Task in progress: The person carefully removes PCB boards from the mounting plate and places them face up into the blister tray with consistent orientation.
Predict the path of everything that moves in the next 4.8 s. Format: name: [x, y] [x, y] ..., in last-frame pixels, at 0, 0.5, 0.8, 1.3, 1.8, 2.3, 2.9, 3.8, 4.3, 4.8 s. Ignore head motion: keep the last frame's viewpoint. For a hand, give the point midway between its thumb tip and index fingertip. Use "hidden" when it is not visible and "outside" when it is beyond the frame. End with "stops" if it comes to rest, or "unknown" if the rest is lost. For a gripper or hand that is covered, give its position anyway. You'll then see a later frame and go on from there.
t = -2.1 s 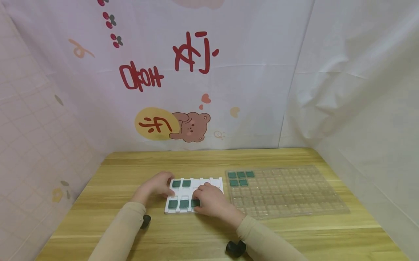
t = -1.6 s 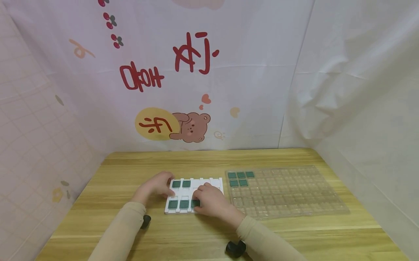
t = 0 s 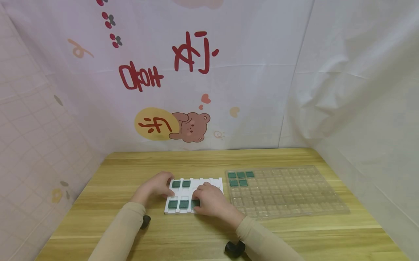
small green square PCB: [195, 204] [195, 204] [195, 204] [195, 203] [197, 197] [208, 185] [227, 175] [246, 170] [250, 172] [251, 176]
right hand: [195, 205] [195, 206] [195, 205] [195, 205] [196, 200] [207, 188] [227, 178] [247, 173] [250, 175] [252, 177]

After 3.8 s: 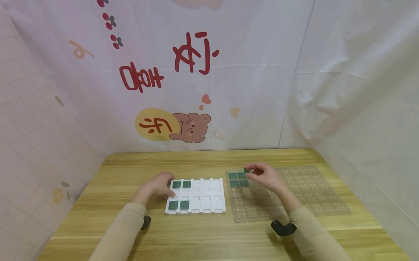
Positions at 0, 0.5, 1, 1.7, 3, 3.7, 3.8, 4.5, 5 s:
small green square PCB: [247, 170] [251, 172] [252, 176] [254, 179] [253, 182] stops
right hand: [248, 173] [251, 175] [252, 177] [254, 182] [254, 182] [255, 174] [254, 173] [244, 166] [234, 166]

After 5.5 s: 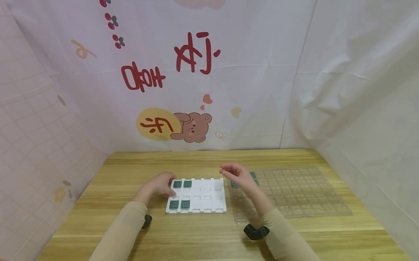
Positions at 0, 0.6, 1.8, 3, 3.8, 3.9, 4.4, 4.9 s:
right hand: [222, 171] [209, 178] [188, 182] [186, 184] stops

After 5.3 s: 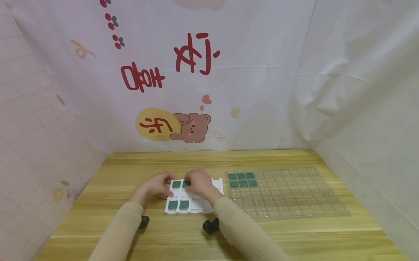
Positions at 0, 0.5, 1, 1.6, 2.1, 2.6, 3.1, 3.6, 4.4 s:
small green square PCB: [187, 184] [186, 182] [190, 182] [199, 177] [207, 177] [219, 175] [228, 176] [233, 183] [236, 191]
right hand: [186, 186] [185, 184] [188, 184] [197, 179] [205, 178] [218, 177] [228, 178] [233, 186] [237, 193]

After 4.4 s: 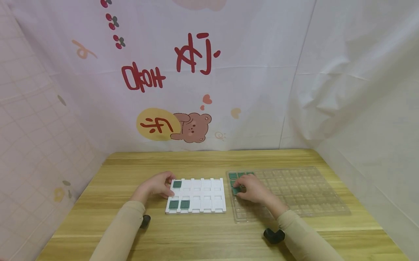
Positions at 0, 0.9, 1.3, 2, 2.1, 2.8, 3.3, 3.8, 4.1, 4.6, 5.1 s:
right hand: [237, 193] [237, 193] [234, 188] [224, 179] [222, 179] [202, 185] [190, 191] [184, 201] [183, 202] [183, 206] [184, 206]

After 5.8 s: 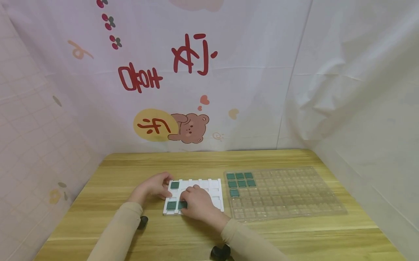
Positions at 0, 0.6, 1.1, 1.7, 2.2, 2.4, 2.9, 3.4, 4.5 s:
small green square PCB: [183, 205] [183, 206] [183, 205] [182, 205] [183, 204] [183, 202] [185, 193] [196, 183] [230, 178]
right hand: [183, 207] [182, 207] [182, 207] [183, 207] [182, 206] [182, 204] [183, 195] [194, 186] [229, 180]

